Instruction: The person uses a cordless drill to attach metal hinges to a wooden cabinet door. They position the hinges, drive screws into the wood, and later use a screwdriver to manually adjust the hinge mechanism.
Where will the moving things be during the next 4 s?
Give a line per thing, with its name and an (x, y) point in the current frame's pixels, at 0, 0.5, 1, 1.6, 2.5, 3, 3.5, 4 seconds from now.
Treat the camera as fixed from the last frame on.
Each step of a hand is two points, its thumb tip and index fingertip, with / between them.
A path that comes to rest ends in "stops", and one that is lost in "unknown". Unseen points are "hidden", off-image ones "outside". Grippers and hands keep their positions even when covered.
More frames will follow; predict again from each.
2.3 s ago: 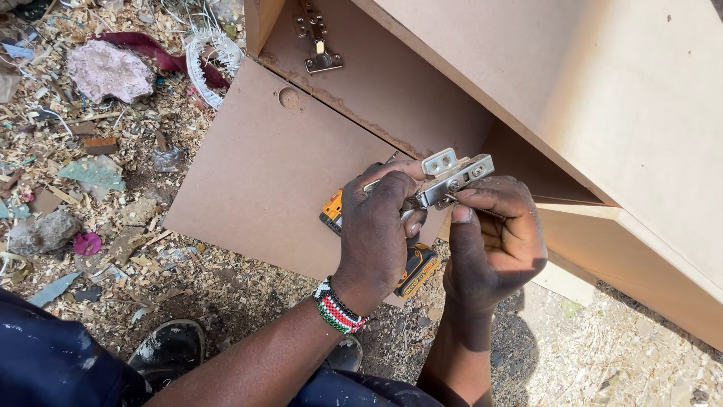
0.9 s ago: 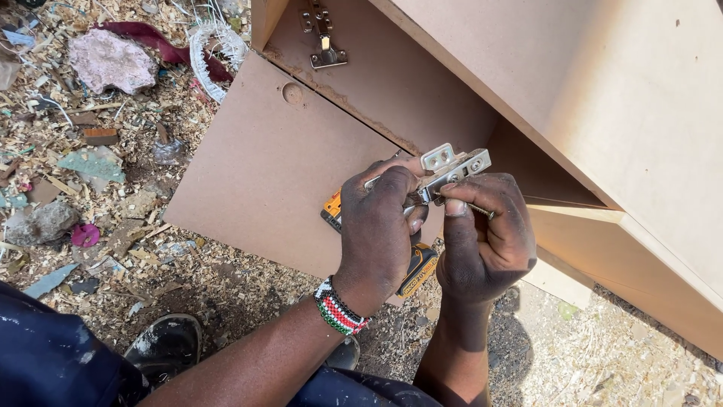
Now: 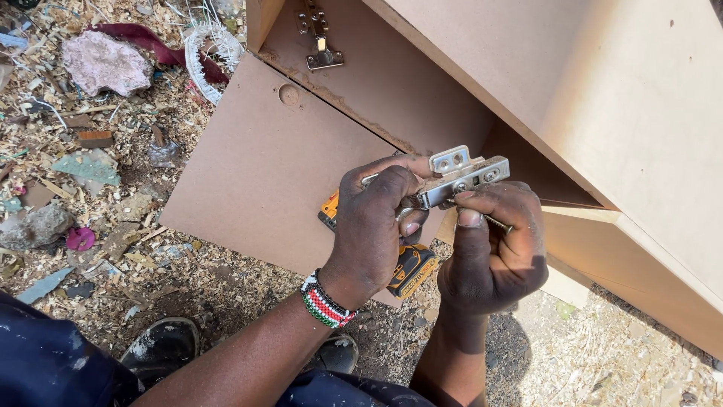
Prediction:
right hand: (473, 208)/(467, 202) (461, 205)/(459, 199) (458, 205)/(452, 198) (466, 202)/(462, 197) (459, 199)/(457, 193) (461, 203)/(458, 200) (463, 208)/(459, 203) (492, 214)/(483, 211)

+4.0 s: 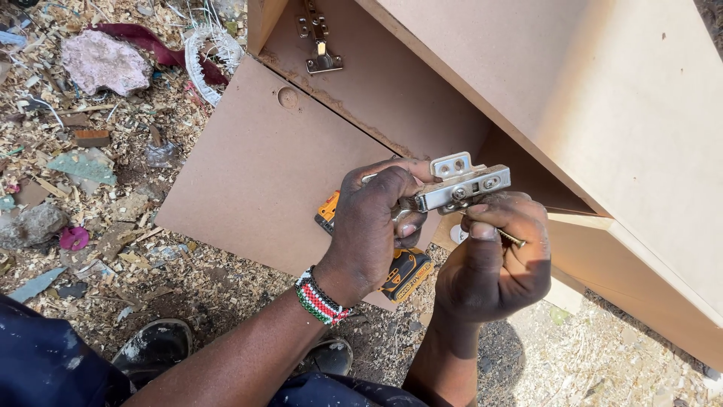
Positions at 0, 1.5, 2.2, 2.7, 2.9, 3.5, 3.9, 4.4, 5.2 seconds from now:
silver cabinet hinge: (456, 187) (382, 91) stops
orange and black cordless drill: (382, 246) (382, 246) (415, 228) (380, 225) (377, 227) (366, 227) (352, 205) (349, 200) (349, 200)
white plastic cup of screws: (460, 233) (460, 233) (473, 235) (466, 179) (455, 167) (457, 218) (467, 225) (648, 354) (668, 345)
brown wooden cabinet door: (630, 278) (630, 278) (630, 278) (630, 278) (630, 278) (630, 278) (630, 278) (630, 278) outside
left hand: (418, 183)/(442, 176) (372, 169)/(373, 167) (383, 188)/(384, 196) (364, 232)/(333, 189) (375, 216)/(330, 191) (355, 228)/(330, 187) (354, 184)/(346, 169) (533, 352)/(485, 366) (606, 347)/(579, 371)
right hand: (491, 218)/(482, 215) (395, 193)/(393, 186) (436, 248)/(438, 241) (428, 203)/(430, 187) (418, 191)/(425, 171) (416, 233)/(430, 217) (418, 250)/(428, 227) outside/(524, 353) (654, 336)/(688, 274)

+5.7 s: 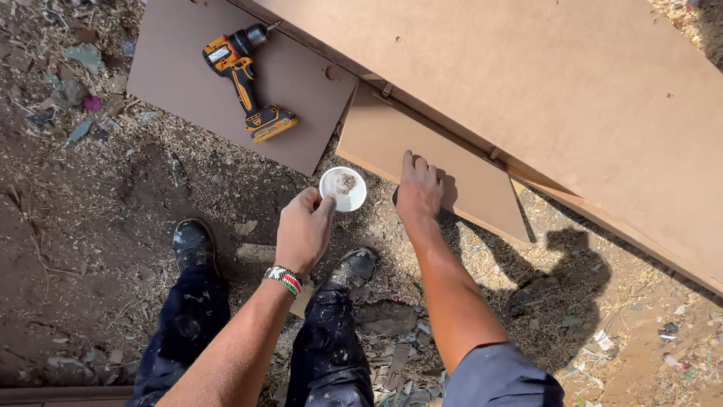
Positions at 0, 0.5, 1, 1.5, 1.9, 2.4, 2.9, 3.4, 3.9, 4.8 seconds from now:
orange and black cordless drill: (242, 79) (242, 79) (235, 77) (290, 148) (372, 189) (400, 135) (411, 137) (410, 132) (399, 135) (403, 133)
white plastic cup of screws: (342, 189) (322, 188) (216, 143) (234, 155) (300, 147) (316, 76) (311, 83) stops
brown wooden cabinet door: (429, 164) (411, 175) (401, 167) stops
left hand: (329, 198)/(326, 217) (317, 197)/(316, 213) (218, 157)/(224, 173) (234, 166)/(247, 180) (301, 159)/(311, 170) (317, 88)/(323, 98) (301, 97)/(303, 103) (356, 116)/(354, 105) (358, 117)/(359, 104) (362, 114)/(360, 100)
right hand: (407, 182)/(407, 153) (382, 230)/(381, 204) (257, 116)/(271, 77) (299, 169)/(319, 138) (368, 194)/(375, 204) (402, 137)/(406, 140) (407, 135)/(413, 137) (415, 128)/(420, 131) (401, 131)/(405, 132) (408, 131)/(411, 133)

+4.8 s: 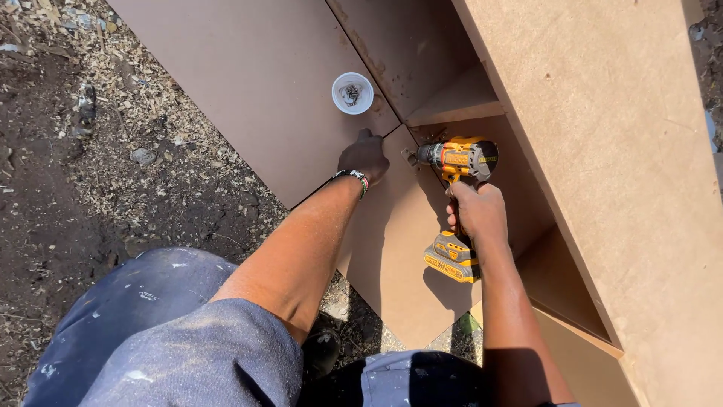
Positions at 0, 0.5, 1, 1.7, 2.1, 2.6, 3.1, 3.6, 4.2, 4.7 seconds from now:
orange and black cordless drill: (460, 192) (459, 190) (453, 197) (455, 189) (456, 190) (449, 192) (451, 194) (446, 182) (466, 208) (463, 213)
left hand: (379, 162)/(378, 147) (384, 164)/(385, 149) (383, 161)/(386, 140) (388, 164)/(393, 147) (389, 160)/(391, 147) (408, 153)/(409, 146) (409, 160)/(411, 147) (368, 100)/(364, 88) (401, 170)/(411, 160) (407, 170)/(412, 164)
right hand: (451, 196)/(450, 200) (450, 195)/(450, 200) (434, 204)/(444, 208) (440, 193)/(442, 200) (440, 194)/(445, 204) (432, 195)/(436, 206) (429, 196)/(437, 209) (419, 182)/(429, 204) (450, 213)/(451, 223) (448, 213)/(450, 224)

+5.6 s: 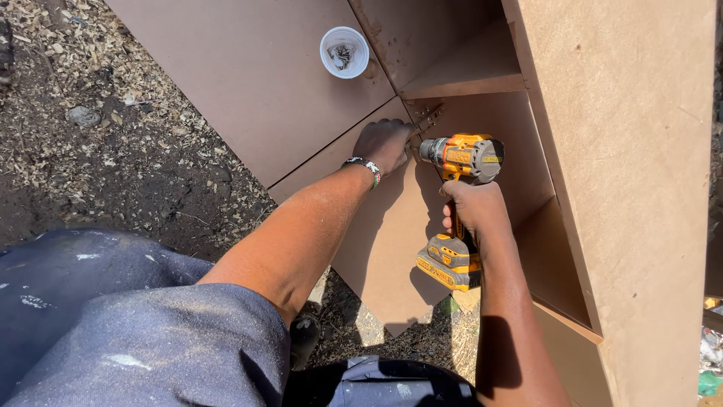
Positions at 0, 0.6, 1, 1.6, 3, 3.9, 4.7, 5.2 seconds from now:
left hand: (398, 150)/(409, 139) (401, 157)/(408, 142) (405, 159)/(410, 149) (405, 157)/(411, 134) (403, 149)/(406, 151) (404, 152)/(406, 147) (382, 134)/(387, 137) (369, 112)/(378, 114)
right hand: (442, 195)/(445, 204) (436, 196)/(440, 206) (437, 197)/(438, 206) (438, 195)/(442, 208) (449, 182)/(460, 204) (419, 154)/(416, 148) (418, 143)/(424, 149) (403, 117)/(407, 118)

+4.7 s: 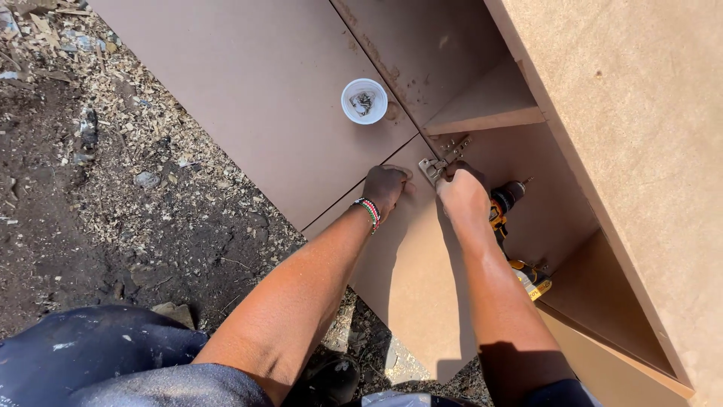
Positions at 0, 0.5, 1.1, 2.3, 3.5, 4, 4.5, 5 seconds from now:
orange and black cordless drill: (505, 228) (505, 228) (505, 228) (567, 380) (551, 348) stops
left hand: (407, 174)/(412, 176) (392, 155)/(401, 156) (414, 168)/(417, 181) (478, 268)/(476, 274) (468, 314)/(482, 289) (471, 309)/(485, 290) (493, 281)/(492, 273) (500, 283)/(497, 274)
right hand: (443, 181)/(451, 185) (423, 159)/(428, 159) (458, 166)/(461, 173) (554, 384)/(557, 388) (538, 349)/(538, 351) (545, 356)/(543, 355) (537, 333)/(537, 348) (535, 333)/(538, 345)

